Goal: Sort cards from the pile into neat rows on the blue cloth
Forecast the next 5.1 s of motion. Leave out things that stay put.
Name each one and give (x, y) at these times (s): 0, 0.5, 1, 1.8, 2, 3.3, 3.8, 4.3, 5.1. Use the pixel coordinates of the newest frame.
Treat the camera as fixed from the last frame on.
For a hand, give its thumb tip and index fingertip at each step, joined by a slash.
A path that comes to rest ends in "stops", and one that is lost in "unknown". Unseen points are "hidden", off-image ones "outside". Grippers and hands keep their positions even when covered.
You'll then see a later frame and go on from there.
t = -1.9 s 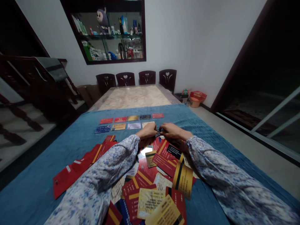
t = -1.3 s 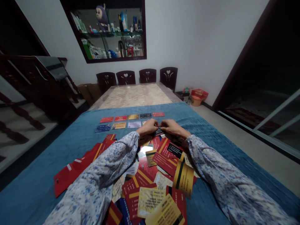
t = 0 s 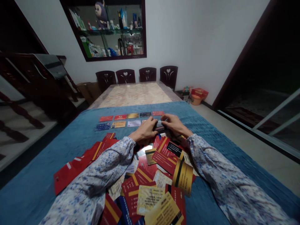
black card with white text: (159, 126) (158, 124) (156, 126) (156, 120) (155, 118) (147, 113) (146, 114) (146, 114) (144, 115)
left hand: (157, 132)/(159, 124) (154, 124)/(153, 130) (149, 127)/(155, 122) (149, 125)/(156, 116) (148, 124)/(155, 114) (141, 118)/(143, 115) (141, 118)/(143, 116) (140, 118)/(144, 116) (137, 115)/(142, 112)
right hand: (162, 122)/(160, 121) (161, 124)/(158, 125) (162, 125)/(157, 122) (161, 126)/(155, 117) (159, 123)/(154, 113) (153, 116)/(148, 113) (153, 117)/(149, 115) (153, 117)/(147, 115) (152, 117)/(146, 115)

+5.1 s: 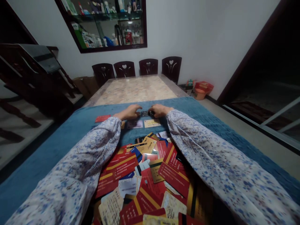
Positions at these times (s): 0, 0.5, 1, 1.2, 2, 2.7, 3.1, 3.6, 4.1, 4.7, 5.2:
gold card: hidden hidden hidden hidden (188, 138) (190, 139) (191, 139) (190, 135) (188, 133) (189, 130) (186, 131)
left hand: (138, 114)/(143, 110) (140, 116)/(144, 114) (155, 131)/(160, 128) (161, 134)/(166, 132) (186, 143)/(184, 141) (187, 144)/(184, 146) (187, 144)/(186, 147) (181, 135)/(187, 139) (177, 136)/(190, 129) (177, 134)/(187, 124) (176, 135)/(184, 126)
right hand: (155, 116)/(148, 114) (157, 116)/(150, 113) (169, 124)/(163, 121) (177, 129)/(171, 125) (195, 139)/(184, 134) (193, 142)/(187, 139) (194, 144)/(190, 140) (197, 136)/(189, 134) (197, 135)/(190, 128) (194, 136)/(187, 122) (192, 136)/(185, 123)

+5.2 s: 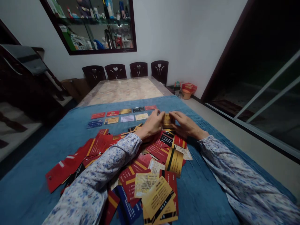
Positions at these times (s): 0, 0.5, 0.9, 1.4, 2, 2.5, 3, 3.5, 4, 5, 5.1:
gold card: (167, 120) (153, 119) (141, 118) (129, 113) (125, 111) stops
left hand: (160, 123)/(166, 117) (147, 126)/(150, 120) (136, 122)/(138, 120) (125, 119)/(128, 115) (120, 115)/(123, 114) (119, 116)/(122, 115) (119, 116)/(122, 115) (119, 115)/(122, 116) (119, 115)/(123, 115) (141, 117)/(146, 114) (145, 119)/(150, 116)
right hand: (172, 123)/(166, 114) (158, 124)/(154, 118) (146, 123)/(145, 119) (136, 116)/(134, 114) (131, 113)/(129, 113) (131, 114)/(129, 113) (133, 114)/(129, 114) (133, 114)/(128, 114) (132, 112)/(130, 111) (155, 112)/(151, 112) (158, 113)/(155, 114)

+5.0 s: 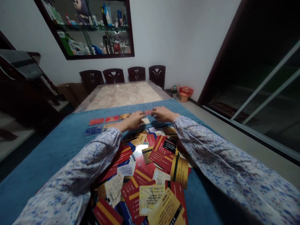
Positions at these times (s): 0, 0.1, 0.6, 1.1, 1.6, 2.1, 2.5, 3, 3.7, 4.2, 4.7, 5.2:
gold card with black stripe: hidden hidden (170, 130) (172, 130) (172, 131) (173, 130) (174, 128) (174, 124) (172, 123) (170, 124) (167, 125) (157, 124)
left hand: (142, 122)/(147, 119) (146, 124)/(151, 121) (161, 131)/(166, 130) (167, 134)/(166, 137) (166, 135)/(167, 137) (168, 133)/(167, 136) (167, 130)/(167, 134) (165, 127)/(171, 128) (165, 129)/(172, 123) (163, 130)/(169, 122) (159, 130)/(163, 126) (151, 130)/(151, 129)
right hand: (156, 117)/(152, 117) (160, 118)/(156, 119) (174, 124)/(171, 125) (175, 131)/(172, 132) (174, 134)/(172, 133) (174, 134)/(171, 133) (178, 132)/(171, 131) (177, 128)/(171, 123) (177, 128)/(170, 121) (174, 128)/(169, 119) (172, 130)/(167, 123) (163, 129)/(162, 127)

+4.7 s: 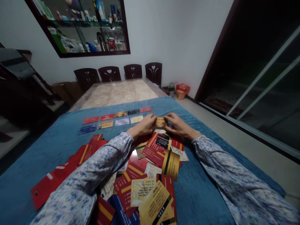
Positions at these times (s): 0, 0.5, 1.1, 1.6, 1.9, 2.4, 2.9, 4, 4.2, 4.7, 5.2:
gold card with black stripe: (161, 122) (150, 121) (130, 119) (119, 115) stops
left hand: (153, 127)/(157, 123) (145, 127)/(145, 126) (126, 124)/(127, 122) (116, 121)/(118, 119) (116, 119)/(117, 118) (115, 119)/(117, 118) (115, 119)/(116, 119) (117, 116)/(118, 116) (117, 114)/(117, 117) (124, 118)/(125, 121) (137, 123)/(137, 127)
right hand: (165, 127)/(161, 120) (157, 126)/(156, 124) (138, 122)/(138, 120) (128, 118)/(127, 117) (127, 116)/(126, 115) (126, 116)/(125, 115) (127, 117)/(124, 116) (129, 113)/(128, 112) (133, 111)/(133, 112) (148, 112)/(148, 115) (160, 118)/(159, 121)

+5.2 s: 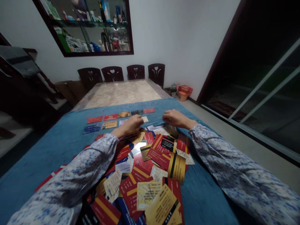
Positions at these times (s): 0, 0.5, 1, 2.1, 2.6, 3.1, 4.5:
white card with black stripe: (159, 131) (159, 131) (162, 131) (160, 129) (160, 126) (161, 124) (163, 124)
left hand: (142, 124)/(141, 127) (153, 131)/(155, 132) (154, 132)/(158, 133) (154, 128)/(157, 131) (155, 124)/(159, 126) (154, 124)/(156, 127) (155, 125)/(159, 124)
right hand: (165, 119)/(164, 122) (166, 127)/(163, 128) (166, 132)/(163, 131) (163, 132)/(160, 130) (164, 124)/(163, 125) (167, 123)/(162, 123) (166, 119)/(160, 118)

